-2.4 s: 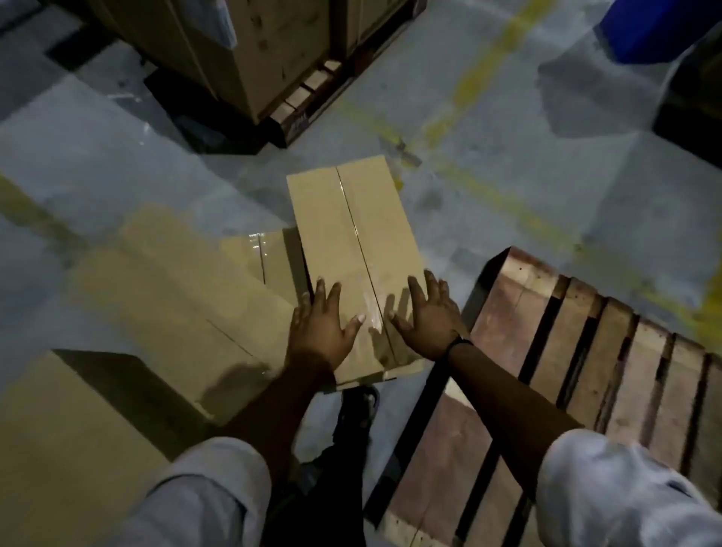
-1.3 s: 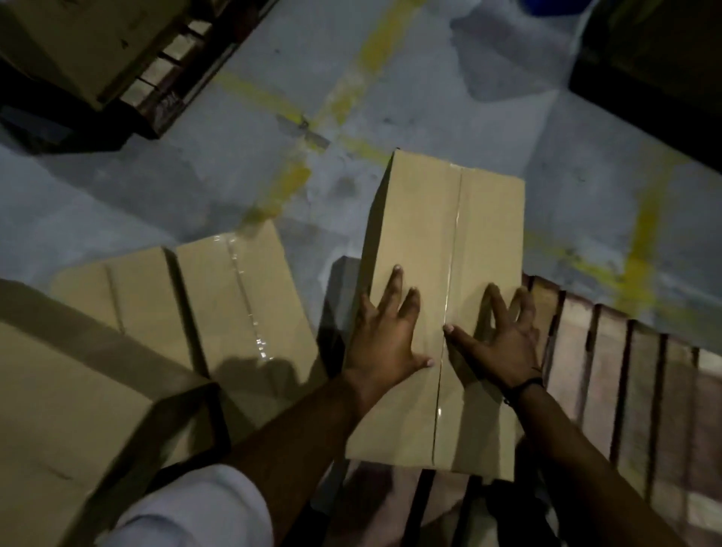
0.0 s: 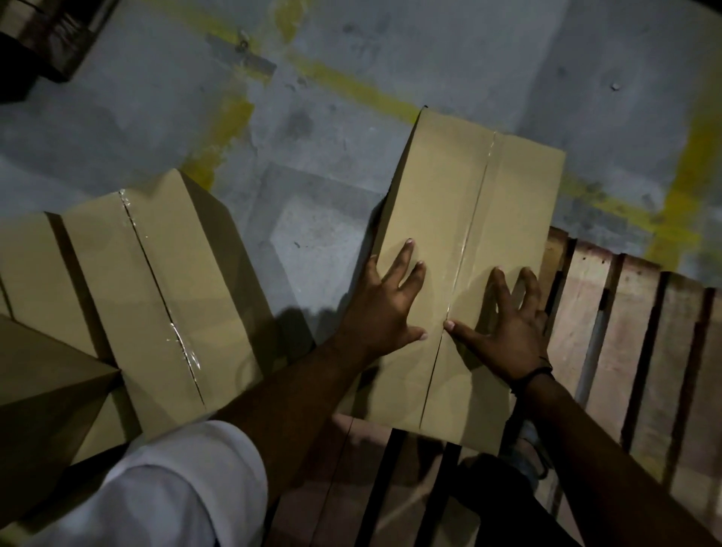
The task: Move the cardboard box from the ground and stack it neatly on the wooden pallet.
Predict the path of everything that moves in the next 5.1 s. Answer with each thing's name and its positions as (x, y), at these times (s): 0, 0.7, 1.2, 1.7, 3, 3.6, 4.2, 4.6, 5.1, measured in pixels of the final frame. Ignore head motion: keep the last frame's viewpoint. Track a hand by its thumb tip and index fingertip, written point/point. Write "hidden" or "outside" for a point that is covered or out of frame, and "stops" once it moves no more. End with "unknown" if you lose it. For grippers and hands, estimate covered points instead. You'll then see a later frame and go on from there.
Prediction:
taped brown cardboard box: (460, 282) (463, 268) (460, 266) (458, 260) (464, 211) stops
left hand: (424, 337)/(418, 266) (395, 415)/(397, 342) (384, 413)/(388, 339) (376, 413)/(380, 342) unknown
right hand: (447, 325)/(499, 268) (424, 377)/(485, 332) (415, 380)/(477, 333) (411, 378)/(468, 335) unknown

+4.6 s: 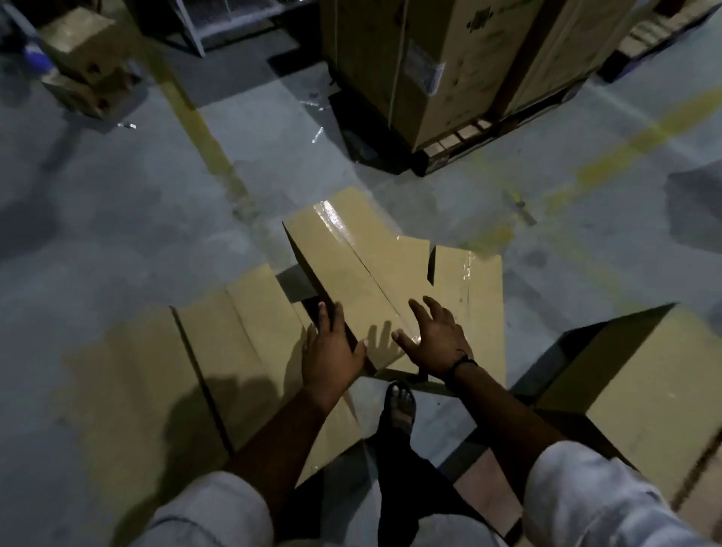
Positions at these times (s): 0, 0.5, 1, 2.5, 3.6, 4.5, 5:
taped brown cardboard box: (355, 276) (355, 276) (360, 274) outside outside outside outside
left hand: (366, 338)/(336, 300) (384, 285)/(350, 271) (380, 286)/(338, 269) outside outside outside outside
right hand: (397, 331)/(414, 297) (397, 282)/(403, 257) (379, 280)/(380, 244) outside outside outside outside

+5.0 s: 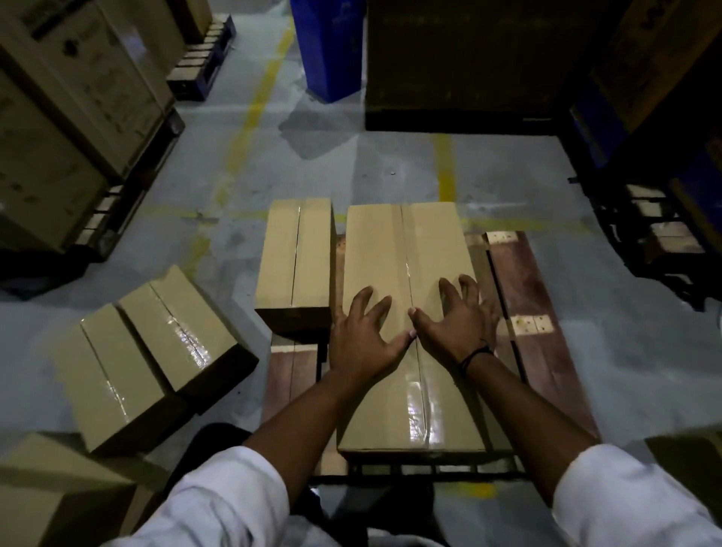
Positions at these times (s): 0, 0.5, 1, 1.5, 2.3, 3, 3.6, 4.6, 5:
taped brown cardboard box: (410, 327) (397, 323) (381, 288) (380, 282) (374, 265) (373, 260) stops
left hand: (415, 331)/(387, 297) (383, 294)/(368, 272) (342, 297)/(331, 277) (340, 297)/(334, 280) (340, 298)/(329, 280) (338, 293)/(329, 279) (338, 294)/(330, 280) (362, 300)/(346, 281) (322, 351)/(305, 321)
right hand: (413, 310)/(443, 282) (385, 282)/(406, 268) (362, 296)/(375, 278) (358, 333)/(372, 301) (356, 313)/(366, 284) (356, 310)/(365, 280) (355, 309)/(366, 281) (363, 307)/(374, 273) (356, 354)/(376, 312)

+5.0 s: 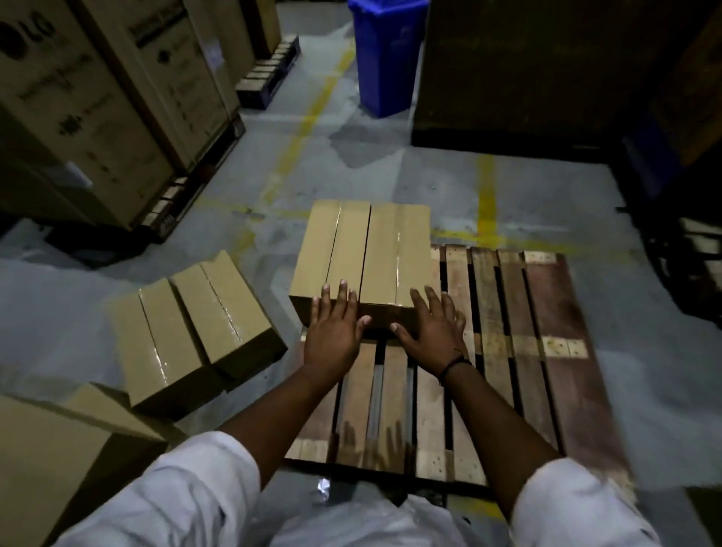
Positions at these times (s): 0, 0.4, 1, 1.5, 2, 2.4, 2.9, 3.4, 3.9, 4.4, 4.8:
taped brown cardboard box: (56, 468) (56, 468) (56, 468) (56, 468) (56, 468) (56, 468) (56, 468) (45, 460) (53, 444) (52, 412) (104, 403)
left hand: (364, 315)/(350, 289) (231, 404)/(223, 375) outside outside outside outside outside outside outside outside (6, 420)/outside
right hand: (394, 323)/(415, 289) (282, 385)/(306, 338) (104, 479)/(110, 421) (50, 523)/(46, 471) outside outside (4, 453)/outside (28, 447)/(14, 423) (3, 441)/(16, 400) outside (3, 405)/(64, 356)

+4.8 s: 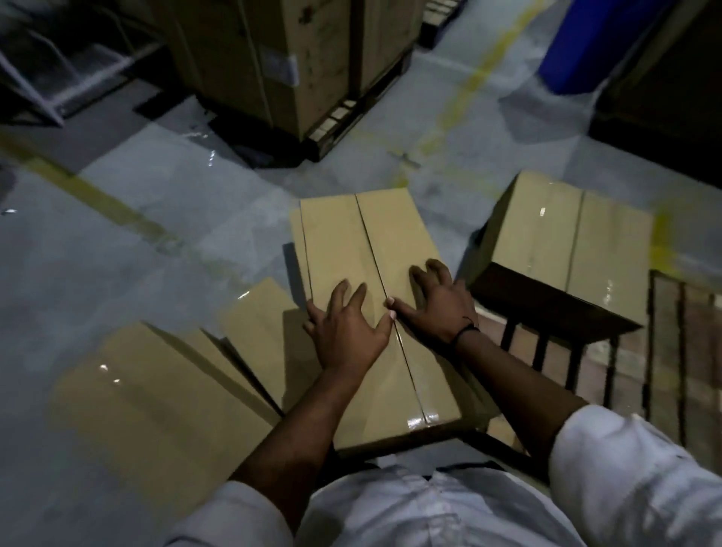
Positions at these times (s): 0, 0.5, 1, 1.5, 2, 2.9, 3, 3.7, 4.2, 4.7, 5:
taped brown cardboard box: (386, 316) (620, 406) outside outside outside outside outside (676, 335) (676, 329) (680, 306) (678, 298)
left hand: (392, 313)/(361, 284) (697, 413)/(641, 350) outside outside outside outside outside (669, 359)/(661, 325) (672, 355)/(660, 321) (658, 345)/(655, 315) (645, 332)/(655, 312)
right hand: (390, 298)/(416, 266) (679, 394)/(708, 365) outside outside outside outside outside (691, 380)/(709, 361) (683, 394)/(691, 365) (686, 362)/(693, 336) (682, 354)/(691, 326)

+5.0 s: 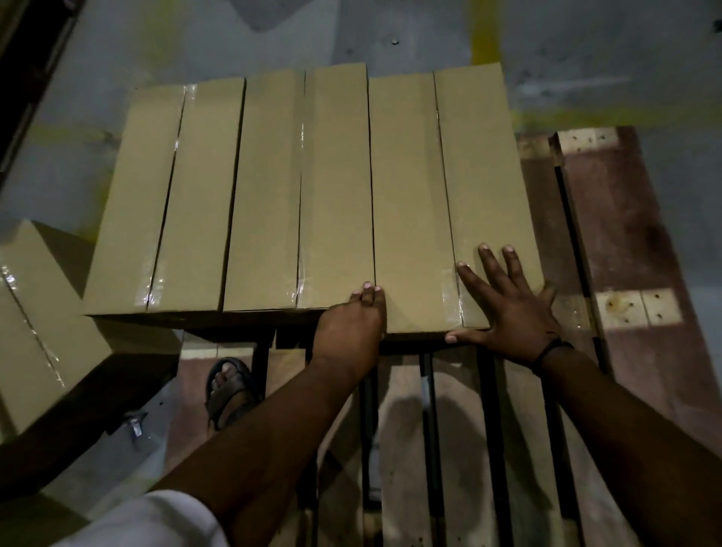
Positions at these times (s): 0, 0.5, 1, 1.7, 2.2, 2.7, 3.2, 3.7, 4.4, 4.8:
taped brown cardboard box: (449, 203) (449, 194) (449, 189) (447, 186) (448, 185) (445, 193) stops
left hand: (374, 326)/(380, 275) (374, 309)/(377, 276) (375, 296)/(379, 275) (373, 305)/(377, 278) (368, 309)/(377, 274) (416, 440)/(409, 388) unknown
right hand: (448, 341)/(461, 263) (447, 326)/(459, 251) (447, 319)/(459, 245) (447, 316)/(459, 242) (443, 310)/(465, 242) (473, 442)/(479, 328) unknown

